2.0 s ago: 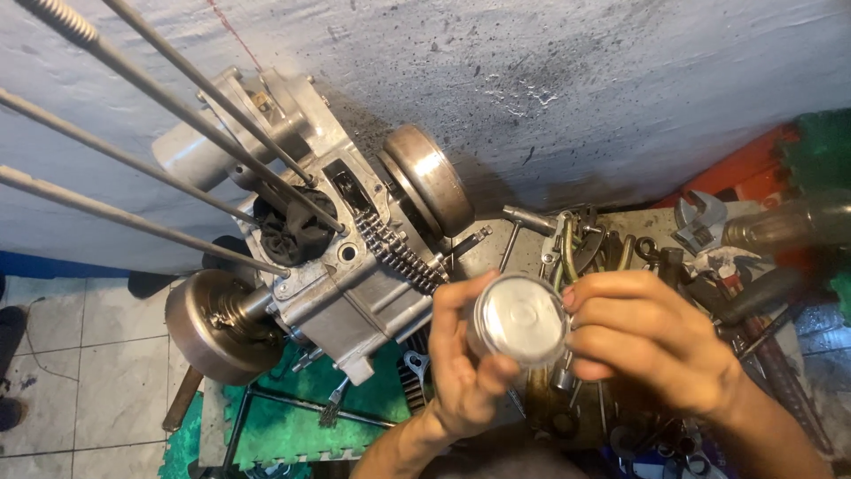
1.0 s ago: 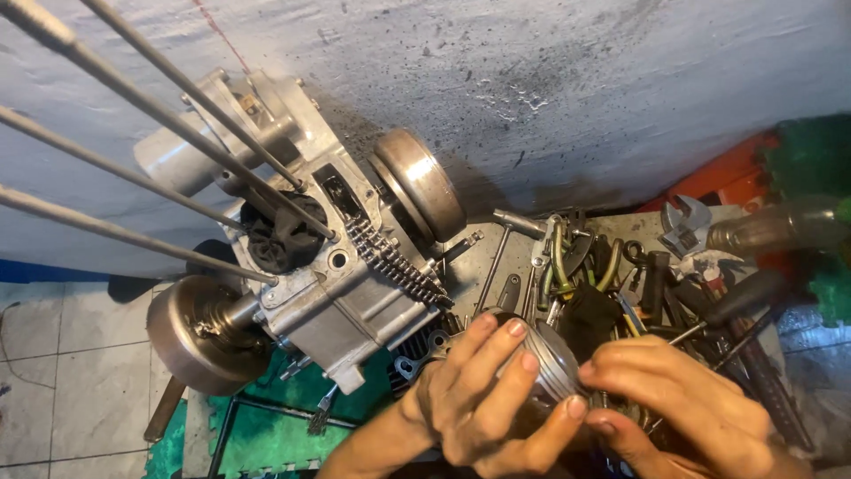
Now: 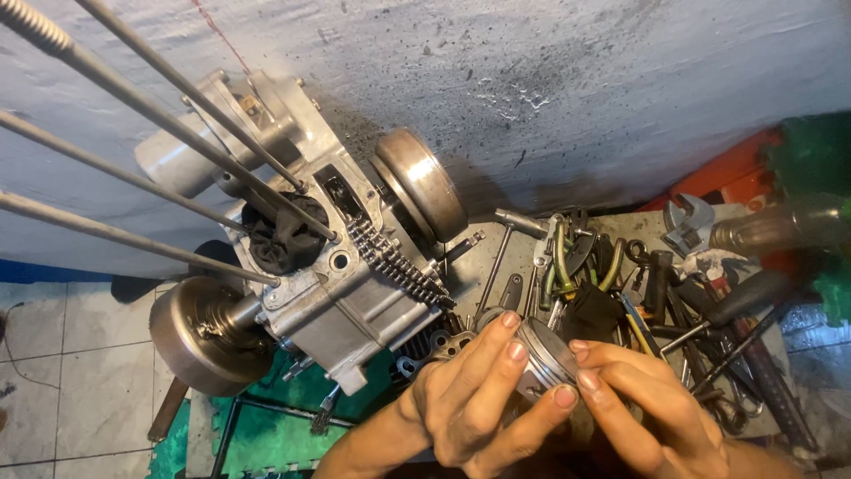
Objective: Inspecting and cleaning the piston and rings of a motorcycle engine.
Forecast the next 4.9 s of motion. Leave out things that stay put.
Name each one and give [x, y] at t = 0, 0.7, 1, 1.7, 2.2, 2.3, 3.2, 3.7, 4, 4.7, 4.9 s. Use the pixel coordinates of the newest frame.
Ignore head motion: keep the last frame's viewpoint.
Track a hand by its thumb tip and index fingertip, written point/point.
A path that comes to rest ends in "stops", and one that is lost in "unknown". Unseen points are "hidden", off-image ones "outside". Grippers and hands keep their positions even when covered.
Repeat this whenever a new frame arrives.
silver piston: [543, 359] [547, 367] [527, 350] [496, 327] [502, 324] [502, 325] [515, 374] [511, 367] [510, 368] [517, 371] [506, 379]
left hand: [541, 369]/[565, 378] [537, 362]/[545, 368] [504, 342]/[504, 343] [546, 356]/[463, 292] [541, 339]/[516, 324] [542, 336]/[521, 323] [549, 412]/[508, 319] [534, 414]/[509, 312] [535, 415]/[505, 315] [540, 416]/[512, 330] [532, 419]/[490, 314]
right hand: [583, 401]/[586, 382] [584, 373]/[590, 390] [570, 382]/[564, 396] [535, 342]/[552, 320] [566, 339]/[563, 306] [562, 331]/[563, 307] [560, 420]/[527, 337] [548, 419]/[517, 321] [556, 414]/[517, 329] [549, 417]/[537, 330] [537, 420]/[529, 343]

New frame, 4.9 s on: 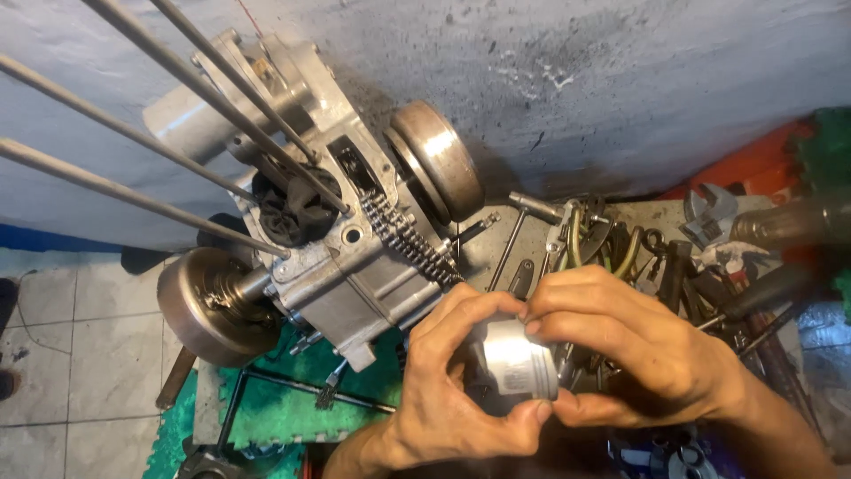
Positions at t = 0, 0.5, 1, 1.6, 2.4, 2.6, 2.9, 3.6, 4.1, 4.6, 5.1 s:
silver piston: [516, 359] [475, 437] [451, 422] [458, 410] [488, 397] [491, 368] [492, 349] [508, 331] [473, 325] [473, 325] [486, 320]
thin metal piston ring: hidden hidden hidden hidden [558, 242] [588, 263] [571, 311] [574, 307] hidden hidden hidden
left hand: [541, 400]/[502, 293] outside/[496, 404] [482, 463]/[470, 380] [482, 444]/[457, 376] [512, 435]/[489, 368] [513, 404]/[483, 342] [516, 388]/[473, 308] [503, 382]/[469, 326] [449, 378]/[432, 351] [456, 371]/[443, 349] [469, 367]/[460, 349]
right hand: [545, 402]/[541, 323] [515, 451]/[506, 421] [515, 418]/[480, 393] [472, 245]/[456, 230] [571, 233]/[564, 237] [599, 267]/[588, 269] [570, 330]/[558, 323] [539, 370]/[549, 317] [477, 359]/[500, 317] [481, 361]/[500, 312] [497, 354]/[509, 297]

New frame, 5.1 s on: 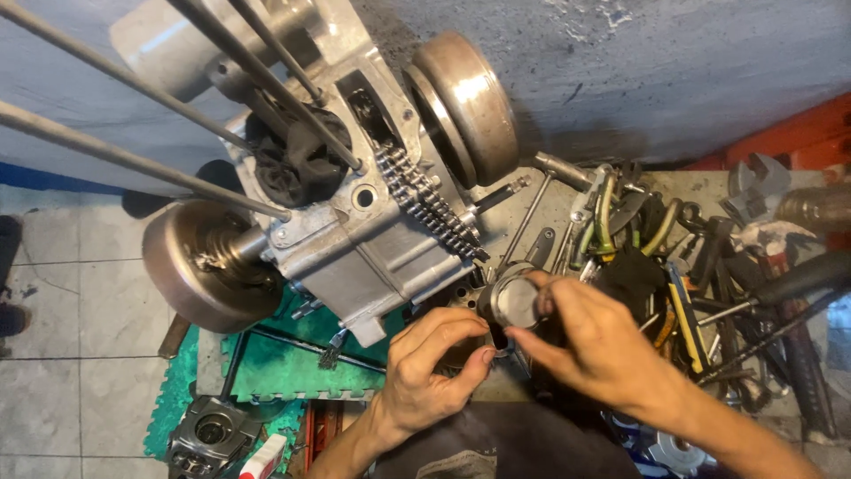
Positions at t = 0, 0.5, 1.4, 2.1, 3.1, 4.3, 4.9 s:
silver piston: [515, 302] [605, 258] [498, 215] [512, 220] stops
thin metal piston ring: hidden hidden hidden [595, 302] [600, 329] [593, 303] [594, 292]
dark cleaning rag: [629, 279] hidden hidden hidden [687, 283] [624, 296] [630, 287]
left hand: [488, 349]/[481, 329] [489, 348]/[481, 330] [520, 357]/[512, 338] [580, 305]/[579, 294] [554, 318]/[564, 293] [560, 334]/[547, 310] [553, 321]/[546, 308]
right hand: [517, 335]/[536, 275] [593, 292]/[622, 256] [511, 236]/[527, 218] [652, 290]/[624, 318] [695, 282]/[706, 252] [639, 311]/[660, 269] [636, 307]/[666, 261]

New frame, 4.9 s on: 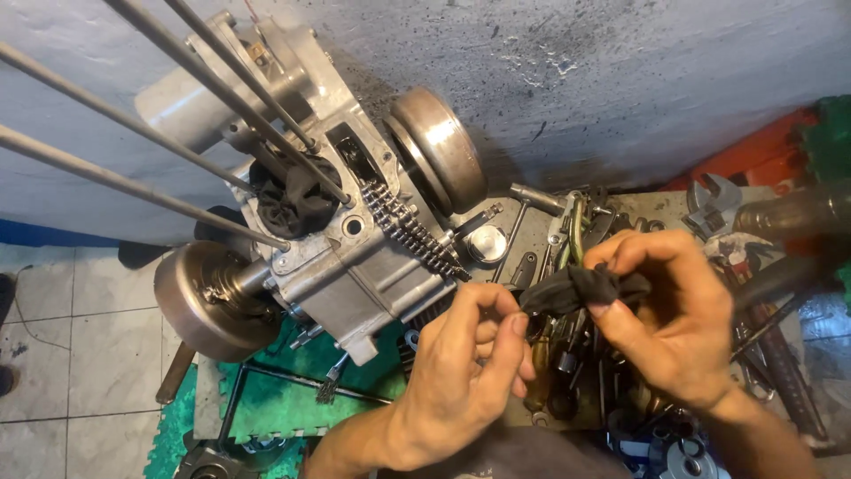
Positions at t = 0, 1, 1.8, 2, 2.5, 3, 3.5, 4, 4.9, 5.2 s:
thin metal piston ring: [556, 298] [566, 308] [568, 342] [569, 358] [546, 338] [528, 318] [530, 325] [580, 360] [497, 366] [442, 359]
dark cleaning rag: [581, 289] [589, 311] [605, 295] stops
left hand: [523, 326]/[516, 315] [535, 336]/[528, 321] [508, 331]/[515, 347] [512, 346]/[513, 358] [501, 338]/[507, 325] [496, 341]/[484, 337] [502, 351]/[502, 338] [555, 397]/[560, 384] [489, 370]/[481, 358] [416, 377]/[414, 363]
right hand: [594, 309]/[613, 266] [582, 326]/[606, 291] [602, 344]/[617, 307] [606, 384]/[613, 351] [612, 367]/[609, 349] [576, 341]/[559, 338] [578, 340]/[559, 347] [566, 342]/[549, 344] [553, 351]/[549, 347] [533, 327]/[535, 325]

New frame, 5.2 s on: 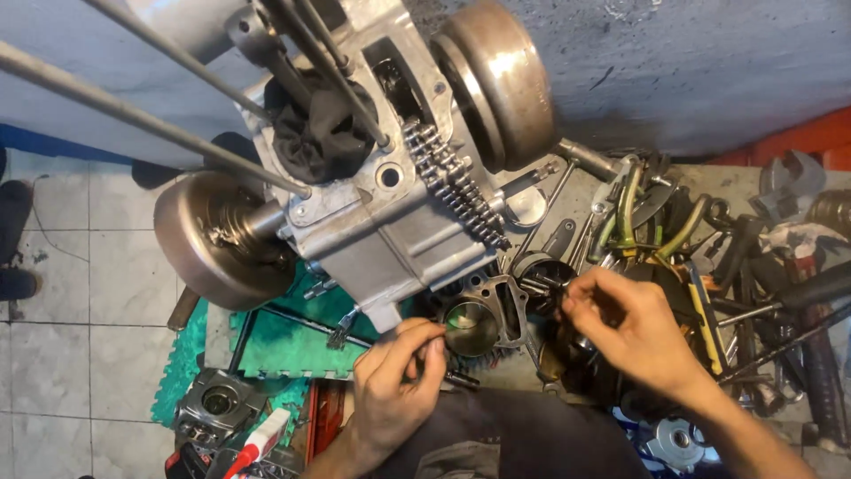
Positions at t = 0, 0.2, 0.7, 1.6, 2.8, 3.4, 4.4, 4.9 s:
silver piston: [524, 208] [524, 208] [524, 208] [524, 208] [524, 208] [524, 208] [524, 208] [553, 208]
thin metal piston ring: [468, 327] [470, 330] [496, 335] [478, 322] [482, 324] [481, 324] [484, 329] [540, 320]
thin metal piston ring: [565, 295] [577, 278] [648, 225] [530, 286] [537, 280] [514, 290] [512, 291] hidden
left hand: [438, 343]/[437, 329] [454, 346]/[465, 332] [511, 351]/[513, 341] [480, 333]/[480, 319] [487, 335]/[488, 325] [487, 335]/[488, 325] [489, 337]/[492, 326] [532, 350]/[535, 338]
right hand: [570, 304]/[572, 301] [596, 279]/[591, 278] [652, 216]/[648, 219] [536, 289]/[534, 294] [551, 289]/[548, 298] [541, 291]/[534, 296] [543, 235]/[549, 208] [541, 241]/[558, 158]

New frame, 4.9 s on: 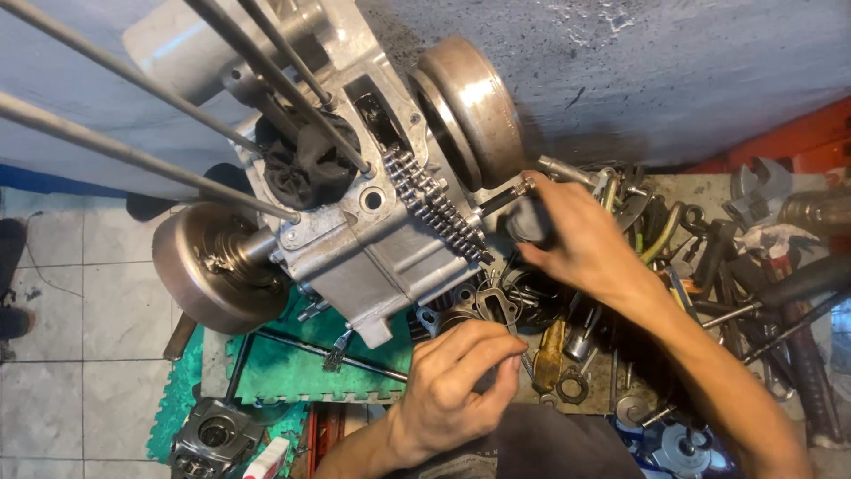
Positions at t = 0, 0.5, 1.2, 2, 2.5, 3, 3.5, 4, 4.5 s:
silver piston: [528, 221] [576, 319] [552, 320] [512, 357] [522, 358] [528, 357] [522, 378] [534, 354] [534, 344]
thin metal piston ring: [518, 327] [587, 310] [562, 307] [512, 347] [525, 347] [530, 348] [522, 379] [539, 339] [543, 330]
left hand: [514, 357]/[516, 345] [588, 361]/[552, 300] [582, 356]/[514, 298] [549, 379]/[476, 388] [516, 359]/[501, 389] [556, 364]/[496, 388] [508, 424]/[480, 415] [578, 383]/[497, 356] [568, 382]/[487, 341]
right hand: [520, 253]/[528, 175] [592, 370]/[567, 223] [593, 365]/[570, 239] [562, 395]/[586, 361] [598, 399]/[590, 360] [589, 408]/[585, 373] [599, 420]/[603, 404] [586, 383]/[606, 363] [606, 381]/[616, 364]

